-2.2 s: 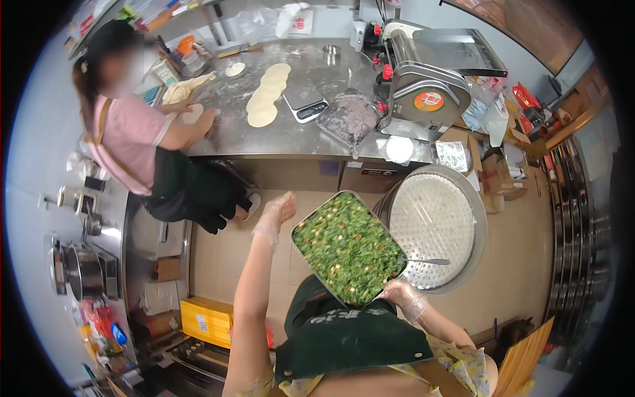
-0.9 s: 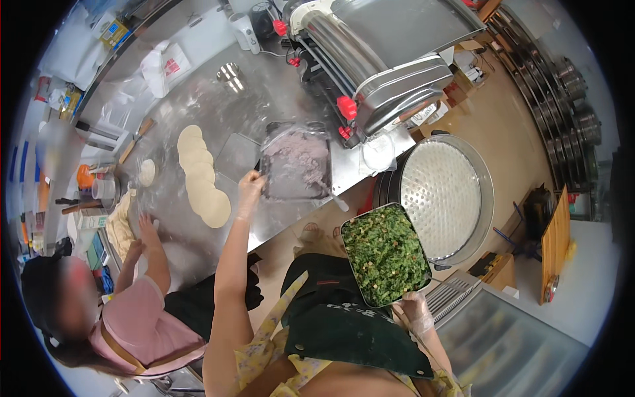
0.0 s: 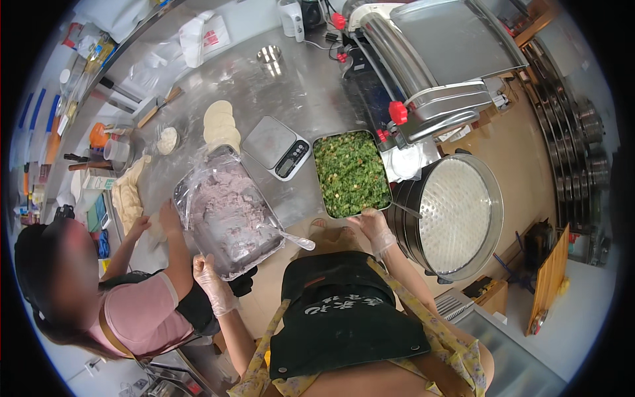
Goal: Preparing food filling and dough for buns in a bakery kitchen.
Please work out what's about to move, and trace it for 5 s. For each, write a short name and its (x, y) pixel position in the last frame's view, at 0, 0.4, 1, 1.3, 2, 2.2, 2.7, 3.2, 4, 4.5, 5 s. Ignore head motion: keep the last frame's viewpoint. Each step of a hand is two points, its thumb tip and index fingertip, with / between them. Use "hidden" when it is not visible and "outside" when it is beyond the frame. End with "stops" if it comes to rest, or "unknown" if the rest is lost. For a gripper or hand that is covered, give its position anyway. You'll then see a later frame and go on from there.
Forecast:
metal tray of green vegetable filling: (351, 174) (348, 158) (348, 158) (348, 158) (348, 158) (348, 158) (348, 158) (348, 158) (348, 158) (348, 158) hidden
metal tray of purple taro paste: (228, 211) (222, 214) (213, 208) (212, 208) (227, 194) (229, 193) (234, 205) (219, 216) (294, 188) (500, 269) (531, 271)
digital kitchen scale: (277, 148) (277, 148) (277, 148) (277, 148) (277, 148) (277, 148) (277, 148) (261, 134) (346, 202) (474, 303) (506, 315)
metal spoon with taro paste: (292, 238) (293, 240) (298, 245) (296, 242) (308, 208) (306, 205) (307, 221) (294, 233) (328, 249) (481, 302) (516, 298)
left hand: (213, 256)/(210, 263) (214, 260)/(211, 266) (215, 259)/(211, 264) (216, 258)/(212, 263) (232, 233)/(228, 241) (234, 230)/(230, 238) (232, 247)/(228, 256) (221, 261)/(216, 268) (223, 228)/(217, 231) (459, 255)/(456, 256) (517, 252)/(517, 251)
right hand: (365, 212)/(365, 214) (343, 225)/(337, 225) (315, 125)/(314, 126) (301, 124)/(300, 124) (271, 165)/(264, 161) (275, 172)/(269, 168) (301, 167)/(305, 171) (277, 151)/(279, 152) (346, 226)/(343, 218) (457, 313)/(455, 305) (492, 321)/(492, 318)

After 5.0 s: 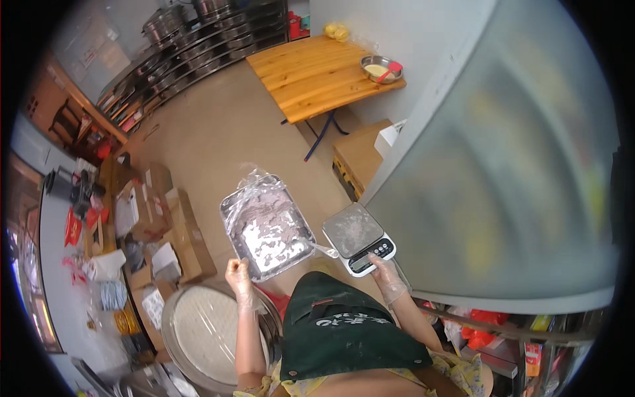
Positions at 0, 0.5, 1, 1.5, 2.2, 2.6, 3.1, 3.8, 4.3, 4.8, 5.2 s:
metal tray of purple taro paste: (267, 227) (290, 104) (296, 82) (292, 75) (299, 59) stops
digital kitchen scale: (358, 239) (349, 125) (340, 87) (331, 88) (331, 88) (333, 85) stops
red silicone spatula: (390, 70) (390, 70) (390, 70) (390, 70) (386, 68) (358, 91) (361, 89) (367, 88) (360, 80) (353, 89) (347, 89)
metal spoon with taro paste: (319, 247) (318, 97) (310, 71) (307, 63) stops
left hand: (246, 258)/(243, 267) (266, 126)/(262, 128) (274, 95)/(269, 94) (267, 86)/(263, 85) (300, 77)/(299, 74) (321, 90)/(317, 83) (320, 88)/(318, 83) (348, 85)/(346, 86) (291, 66)/(292, 70) (307, 87)/(305, 88) (316, 96)/(314, 97)
right hand: (371, 257)/(370, 246) (355, 154)/(355, 153) (341, 106)/(341, 108) (368, 88)/(368, 92) (381, 84)/(384, 80) (362, 108)/(365, 100) (364, 107)/(367, 98) (368, 106)/(373, 98) (366, 99)/(368, 89) (360, 105)/(361, 97) (354, 106)/(356, 98)

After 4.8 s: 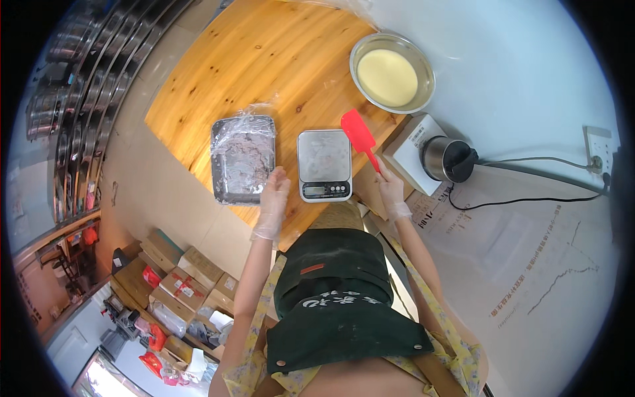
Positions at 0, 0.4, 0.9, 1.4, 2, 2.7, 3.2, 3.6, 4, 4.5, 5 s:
red silicone spatula: (362, 140) (352, 148) (338, 163) (278, 169) (300, 175) (354, 146) (347, 157) (317, 174) (307, 196) (350, 174) (370, 194)
left hand: (287, 180)/(281, 169) (307, 182)/(300, 171) (309, 181)/(305, 168) (258, 204)/(251, 193) (250, 204)/(231, 198) (273, 201)/(258, 185) (282, 204)/(274, 189) (259, 208)/(250, 196) (249, 206)/(242, 201) (232, 182)/(228, 175) (304, 179)/(306, 178)
right hand: (379, 176)/(379, 158) (371, 183)/(371, 165) (350, 201)/(351, 184) (313, 190)/(298, 174) (340, 195)/(322, 180) (370, 179)/(371, 162) (365, 194)/(364, 175) (327, 212)/(328, 195) (342, 218)/(327, 202) (365, 215)/(369, 197) (369, 237)/(376, 218)

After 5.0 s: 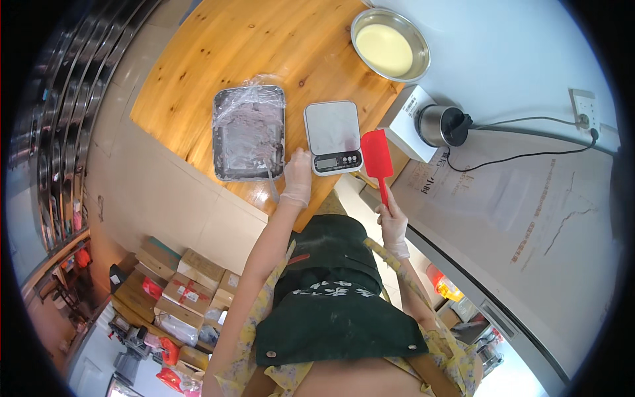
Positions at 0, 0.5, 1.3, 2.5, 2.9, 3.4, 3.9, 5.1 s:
red silicone spatula: (378, 165) (394, 137) (266, 164) (401, 31) stops
metal spoon with taro paste: (271, 182) (271, 182) (271, 182) (275, 181) (275, 158) (266, 161) (270, 155) (259, 157)
left hand: (307, 159)/(308, 159) (253, 154)/(252, 145) (226, 172)/(217, 163) (213, 170)/(208, 162) (206, 162)/(205, 154) (263, 167)/(271, 175) (259, 179)/(268, 185) (259, 170)/(264, 174)
right hand: (382, 207)/(386, 188) (398, 180)/(404, 161) (318, 176)/(303, 155) (277, 206)/(287, 185) (286, 167)/(287, 162) (274, 171)/(266, 169) (268, 171)/(261, 171) (413, 65)/(413, 52)

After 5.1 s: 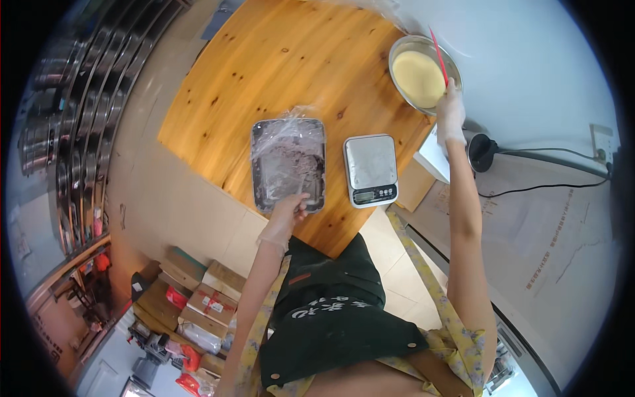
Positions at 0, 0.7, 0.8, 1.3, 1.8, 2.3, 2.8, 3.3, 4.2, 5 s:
red silicone spatula: (440, 60) (289, 189) (284, 189) (288, 188) (287, 193) (308, 177) (281, 190) (286, 185) (288, 170) (289, 170)
metal spoon with taro paste: (302, 183) (284, 175) (281, 176) (275, 187) (278, 180) (269, 175) (263, 180) (265, 180) (270, 177) (272, 178)
left hand: (301, 194)/(306, 198) (280, 195)/(286, 190) (276, 196)/(282, 191) (275, 201)/(281, 199) (274, 197)/(280, 194) (267, 190)/(269, 184) (264, 194)/(263, 184) (258, 197)/(264, 183) (260, 197)/(262, 184) (252, 199)/(260, 186)
right hand: (446, 91)/(446, 77) (340, 214)/(321, 195) (334, 214)/(316, 194) (332, 217)/(320, 196) (324, 223)/(317, 203) (342, 218)/(334, 194) (331, 218)/(315, 196) (332, 211)/(316, 190) (321, 205)/(315, 185) (331, 203)/(316, 179)

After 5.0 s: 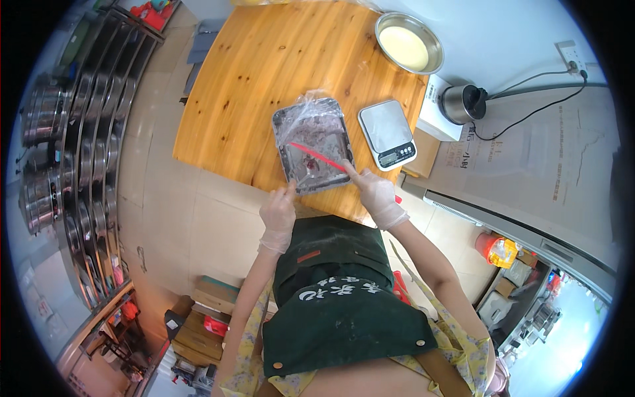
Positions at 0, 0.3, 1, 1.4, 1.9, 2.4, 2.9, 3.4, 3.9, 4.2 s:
red silicone spatula: (322, 159) (330, 157) (330, 162) (338, 164) (322, 161) (330, 159) (332, 157) (338, 162) (341, 180) (334, 182)
metal spoon with taro paste: (303, 174) (302, 175) (305, 175) (292, 169) (302, 175) (300, 174) (301, 166) (309, 170) (360, 88) (358, 77)
left hand: (289, 198)/(294, 183) (288, 198)/(293, 183) (294, 197)/(294, 186) (282, 193)/(280, 181) (290, 198)/(295, 185) (287, 195)/(287, 183) (283, 187)/(286, 175) (290, 190)/(294, 177) (353, 98)/(360, 100) (351, 85)/(347, 92)
right hand: (363, 183)/(346, 164) (361, 184)/(345, 164) (356, 196)/(350, 178) (368, 196)/(361, 177) (361, 186)/(345, 168) (358, 192)/(351, 175) (365, 186)/(354, 167) (369, 191)/(359, 171) (367, 210)/(364, 190) (366, 212)/(361, 193)

